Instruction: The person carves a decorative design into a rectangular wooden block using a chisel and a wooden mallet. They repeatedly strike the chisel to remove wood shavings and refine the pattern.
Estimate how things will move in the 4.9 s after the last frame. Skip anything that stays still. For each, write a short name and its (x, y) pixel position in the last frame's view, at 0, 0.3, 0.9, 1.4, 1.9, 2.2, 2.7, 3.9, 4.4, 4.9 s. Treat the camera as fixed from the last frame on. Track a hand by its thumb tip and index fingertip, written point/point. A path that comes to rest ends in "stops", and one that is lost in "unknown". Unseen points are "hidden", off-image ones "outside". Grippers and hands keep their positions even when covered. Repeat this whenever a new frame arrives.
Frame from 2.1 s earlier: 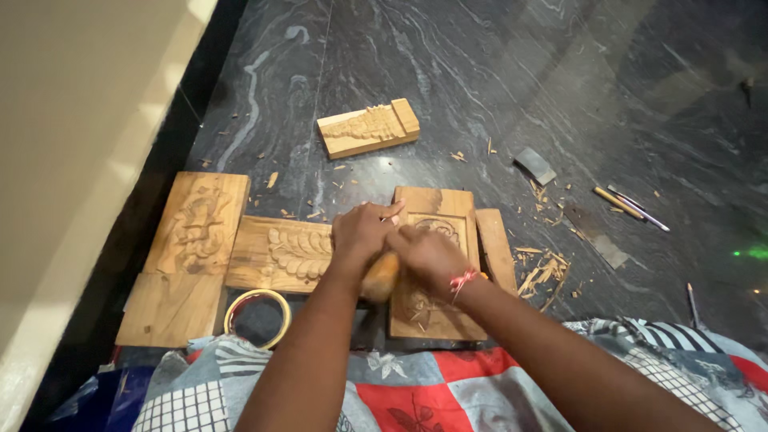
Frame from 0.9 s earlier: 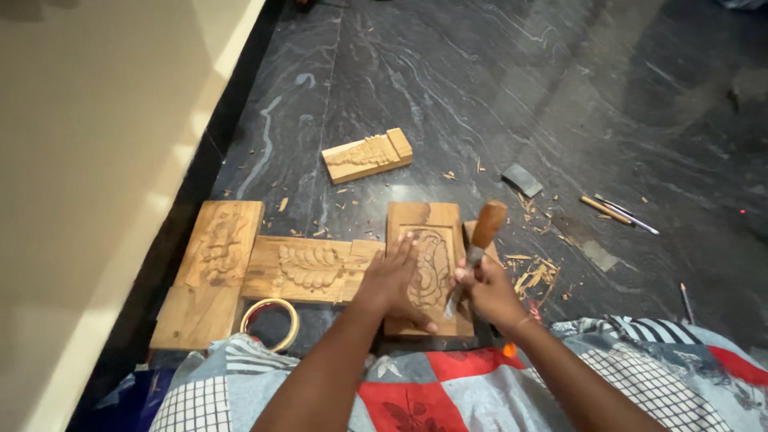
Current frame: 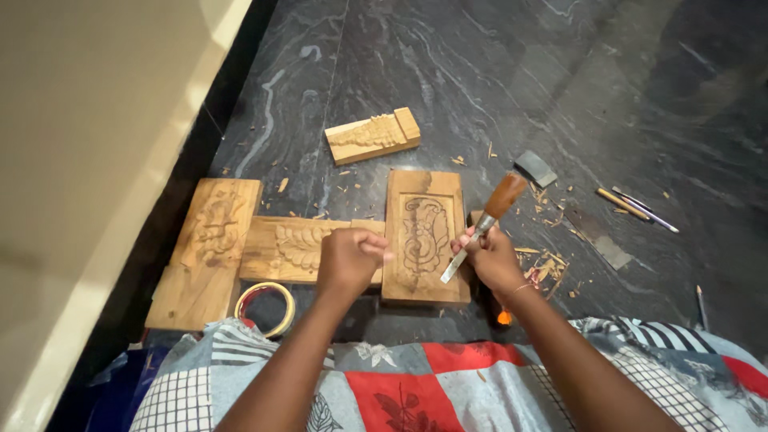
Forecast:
wooden-handled chisel: (485, 223) (466, 228) (496, 226) (509, 229) (497, 226) (533, 215) (461, 238) (447, 186) (428, 209) (429, 211)
wooden bar mallet: (486, 293) (486, 293) (486, 293) (486, 293) (486, 293) (486, 293) (486, 293) (467, 267) (472, 255) (472, 262)
left hand: (387, 255)/(384, 246) (390, 283)/(395, 234) (398, 290)/(399, 235) (402, 290)/(401, 235) (400, 291)/(401, 235) (398, 274)/(397, 235) (425, 249)/(428, 242) (456, 188)/(459, 168) (441, 209)/(422, 188) (447, 209)/(423, 186)
right hand: (461, 236)/(465, 235) (432, 245)/(438, 241) (475, 252)/(477, 248) (482, 253)/(486, 252) (475, 243)/(476, 238) (514, 235)/(512, 230) (456, 254)/(452, 260) (471, 280)/(481, 262) (471, 291)/(487, 268) (479, 300)/(502, 273)

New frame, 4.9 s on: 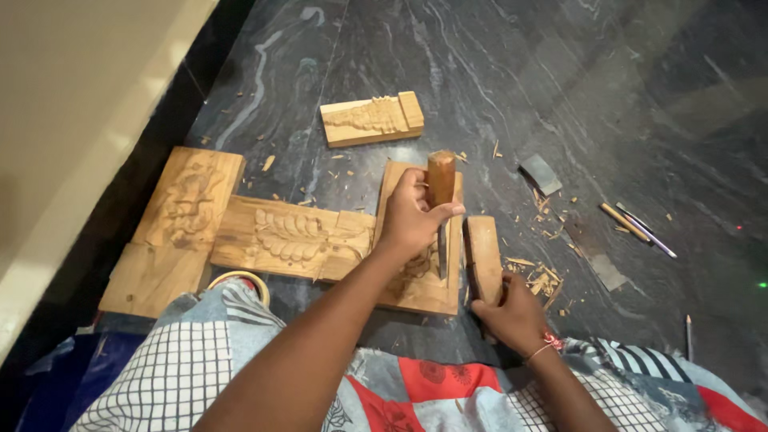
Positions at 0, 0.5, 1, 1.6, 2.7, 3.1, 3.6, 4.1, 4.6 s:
wooden-handled chisel: (442, 206) (459, 211) (465, 215) (463, 223) (465, 216) (474, 226) stops
wooden bar mallet: (486, 271) (557, 170) (517, 123) (497, 179) (507, 146) (503, 163) (500, 163) (501, 160) (503, 176)
left hand: (461, 207)/(438, 178) (478, 226)/(455, 188) (483, 228)/(457, 189) (481, 230)/(457, 192) (483, 227)/(458, 192) (489, 239)/(469, 200) (490, 242)/(469, 197) (488, 243)/(467, 209) (490, 240)/(472, 199)
right hand: (477, 304)/(503, 278) (551, 219)/(560, 203) (526, 186)/(533, 108) (519, 206)/(520, 133) (526, 188)/(525, 115) (515, 201)/(517, 131) (525, 210)/(522, 128) (530, 205)/(532, 124) (527, 205)/(530, 138)

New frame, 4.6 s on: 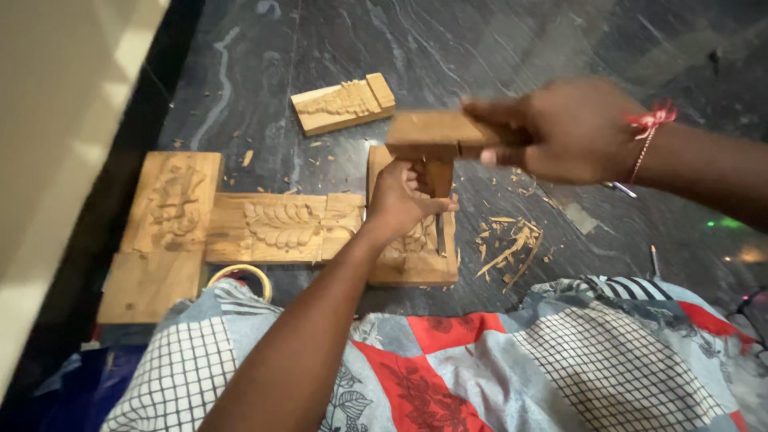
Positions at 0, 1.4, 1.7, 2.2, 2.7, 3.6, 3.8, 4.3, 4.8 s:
wooden-handled chisel: (440, 196) (454, 191) (454, 191) (455, 191) (451, 188) (455, 192) stops
wooden bar mallet: (458, 134) (463, 109) (465, 105) (473, 87) (479, 70) (465, 87) (469, 91) (497, 137) (487, 139)
left hand: (456, 204)/(435, 168) (471, 197)/(465, 160) (470, 197)/(458, 157) (469, 201)/(466, 168) (464, 198)/(460, 160) (465, 203)/(464, 163) stops
right hand: (483, 157)/(478, 97) (486, 132)/(486, 86) (486, 129)/(487, 82) (489, 118)/(490, 87) (494, 94)/(497, 69) (491, 105)/(489, 64) (494, 118)/(492, 70) (525, 144)/(525, 101) (508, 152)/(510, 105)

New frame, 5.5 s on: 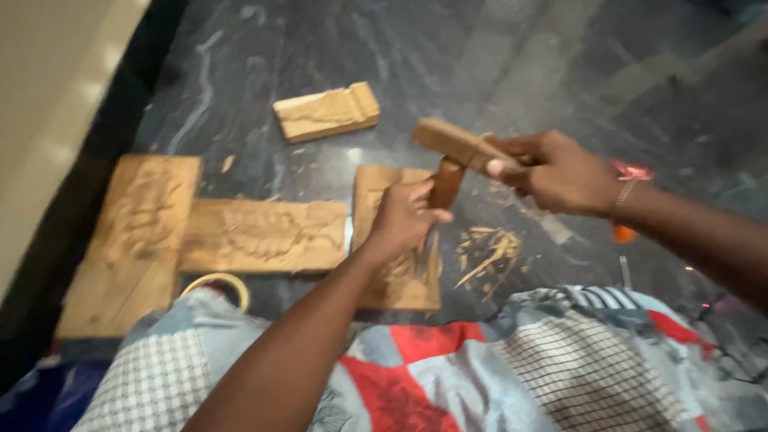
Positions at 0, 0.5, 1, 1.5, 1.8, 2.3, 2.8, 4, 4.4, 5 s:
wooden-handled chisel: (439, 209) (440, 212) (440, 212) (439, 209) (439, 213) (437, 216) (432, 212) (399, 187) (427, 195) (427, 200)
wooden bar mallet: (472, 150) (492, 102) (493, 109) (493, 100) (471, 158) (474, 161) (469, 157) (524, 124) (506, 140) (474, 126)
left hand: (449, 214)/(456, 179) (449, 219)/(447, 179) (450, 223)/(452, 191) (446, 224)/(450, 190) (446, 220)/(448, 184) (444, 219)/(447, 186) (442, 218)/(447, 184) (407, 174)/(390, 159) (438, 198)/(430, 165) (440, 206)/(433, 169)
right hand: (497, 163)/(496, 144) (509, 126)/(516, 81) (512, 161)/(506, 128) (505, 153)/(506, 139) (499, 159)/(498, 138) (514, 178)/(495, 136) (497, 144)/(500, 129) (539, 113)/(523, 137) (515, 138)/(497, 128) (492, 147)/(490, 114)

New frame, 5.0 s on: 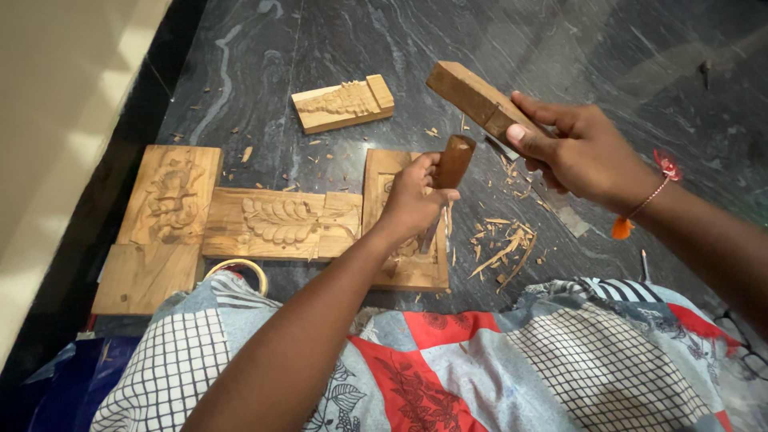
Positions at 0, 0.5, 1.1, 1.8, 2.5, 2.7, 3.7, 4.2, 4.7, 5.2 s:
wooden-handled chisel: (443, 190) (443, 190) (440, 194) (441, 192) (450, 209) (444, 207) (443, 213) (440, 210) (435, 209) (439, 223)
wooden bar mallet: (492, 113) (483, 115) (475, 128) (475, 111) (478, 132) (484, 131) (484, 156) (471, 159) (464, 142) (478, 165)
left hand: (456, 196)/(450, 159) (457, 197)/(450, 159) (456, 199)/(445, 163) (456, 193)/(438, 160) (469, 220)/(456, 171) (462, 221)/(460, 187) (462, 224)/(459, 186) (459, 223)/(454, 186) (458, 213)/(449, 181) (468, 236)/(443, 202)
right hand: (511, 133)/(510, 100) (504, 137)/(502, 104) (494, 149)/(499, 108) (493, 127)/(497, 94) (499, 169)/(497, 114) (505, 169)/(506, 112) (499, 189)/(496, 132) (494, 194)/(478, 132) (476, 184)/(461, 122) (489, 206)/(465, 135)

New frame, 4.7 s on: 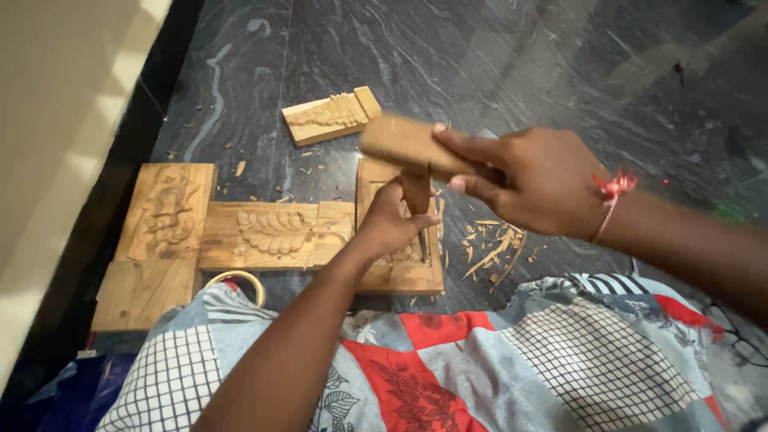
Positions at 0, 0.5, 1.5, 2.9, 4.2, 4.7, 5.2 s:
wooden-handled chisel: (420, 215) (423, 229) (429, 227) (352, 144) (314, 113) (298, 104) (316, 108)
wooden bar mallet: (430, 151) (439, 173) (433, 171) (513, 228) (521, 241) stops
rectangular wooden block with framed design: (398, 227) (398, 227) (398, 227) (398, 227) (426, 229) (417, 206) (396, 225)
left hand: (442, 218)/(433, 188) (451, 239)/(427, 208) (445, 234)/(435, 202) (366, 135)/(337, 113) (334, 109)/(296, 81) (318, 101)/(275, 74) (337, 110)/(298, 79)
right hand: (452, 189)/(436, 131) (463, 210)/(438, 144) (465, 216)/(424, 148) (503, 241)/(525, 226) (473, 250)/(385, 213) (378, 209)/(438, 159) (385, 222)/(439, 187)

